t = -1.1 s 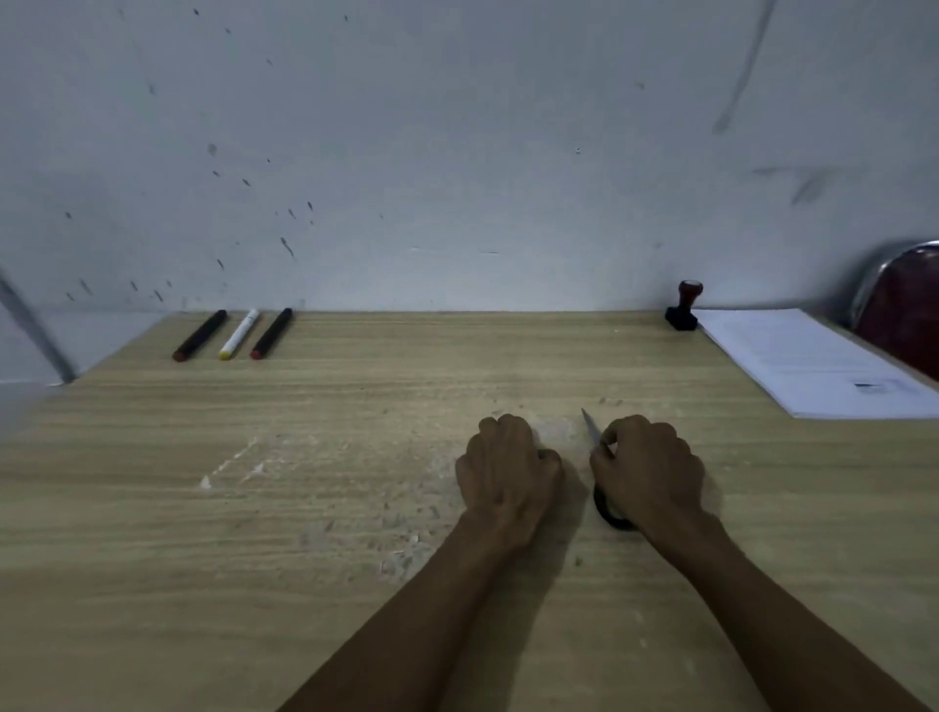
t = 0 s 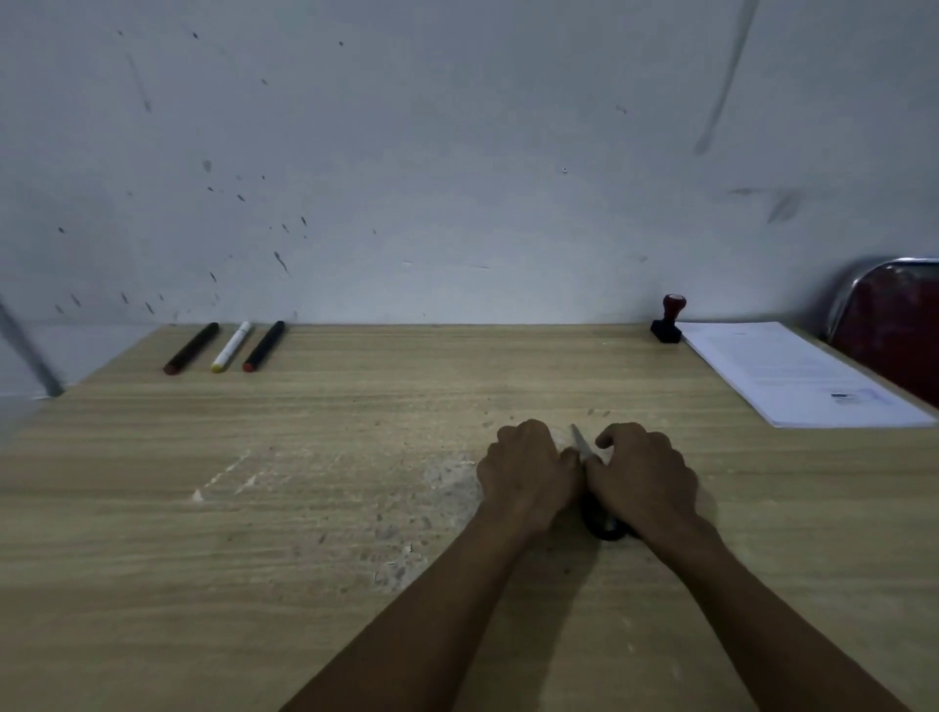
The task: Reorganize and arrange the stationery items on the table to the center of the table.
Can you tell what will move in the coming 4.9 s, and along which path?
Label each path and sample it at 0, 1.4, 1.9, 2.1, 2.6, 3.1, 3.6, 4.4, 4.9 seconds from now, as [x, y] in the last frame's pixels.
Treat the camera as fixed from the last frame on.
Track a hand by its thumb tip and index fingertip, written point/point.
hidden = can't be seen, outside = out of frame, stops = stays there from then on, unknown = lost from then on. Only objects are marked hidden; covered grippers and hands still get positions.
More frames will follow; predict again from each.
white marker with yellow end: [232, 346] [232, 346] [238, 333] [239, 335] [285, 376] [414, 461] [435, 474] [442, 463] [442, 463]
black marker with red end: [264, 346] [264, 346] [265, 334] [261, 342] [331, 395] [467, 449] [479, 464] [472, 452] [472, 452]
left hand: [569, 443]/[540, 445] [207, 347]/[208, 349] [239, 333]/[221, 337] [238, 339]/[220, 337] [283, 384]/[259, 394] [419, 460]/[390, 459] [436, 476]/[417, 458] [417, 442]/[384, 435] [242, 398]/[239, 400]
right hand: [581, 445]/[598, 433] [271, 357]/[266, 352] [248, 349]/[254, 347] [257, 353]/[259, 352] [317, 401]/[316, 404] [454, 457]/[452, 456] [469, 468]/[463, 468] [437, 447]/[457, 413] [290, 417]/[308, 403]

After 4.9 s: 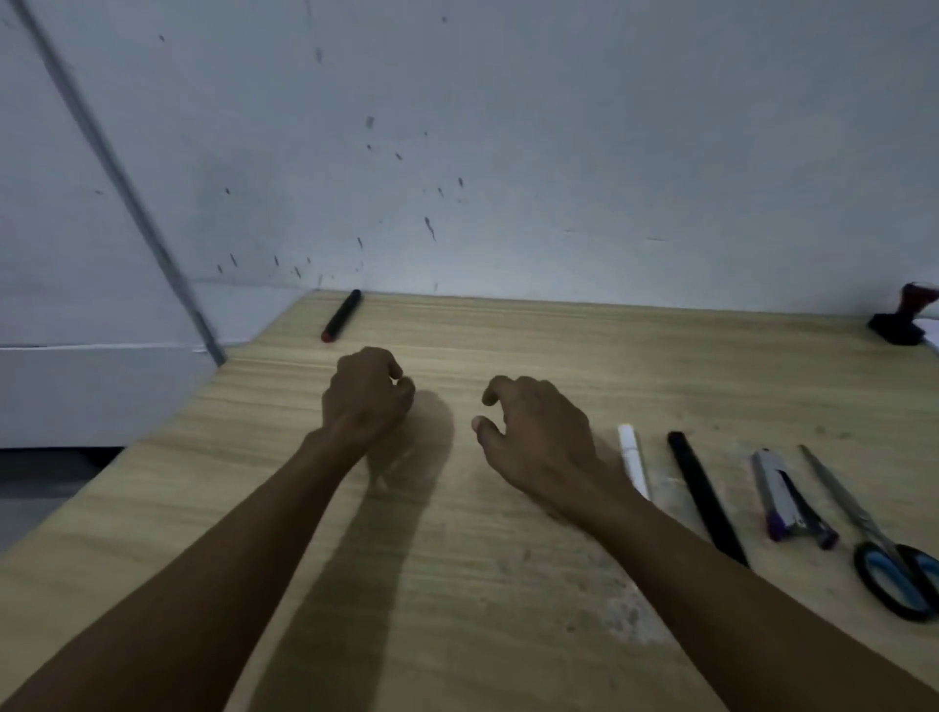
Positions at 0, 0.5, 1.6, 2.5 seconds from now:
black marker with red end: [342, 316] [338, 310] [499, 453] [579, 473]
left hand: [407, 378]/[401, 379] [339, 323]/[317, 321] [513, 483]/[488, 488] [607, 507]/[572, 484]
right hand: [471, 408]/[484, 392] [425, 363]/[435, 348] [568, 493]/[580, 475] [706, 527]/[715, 518]

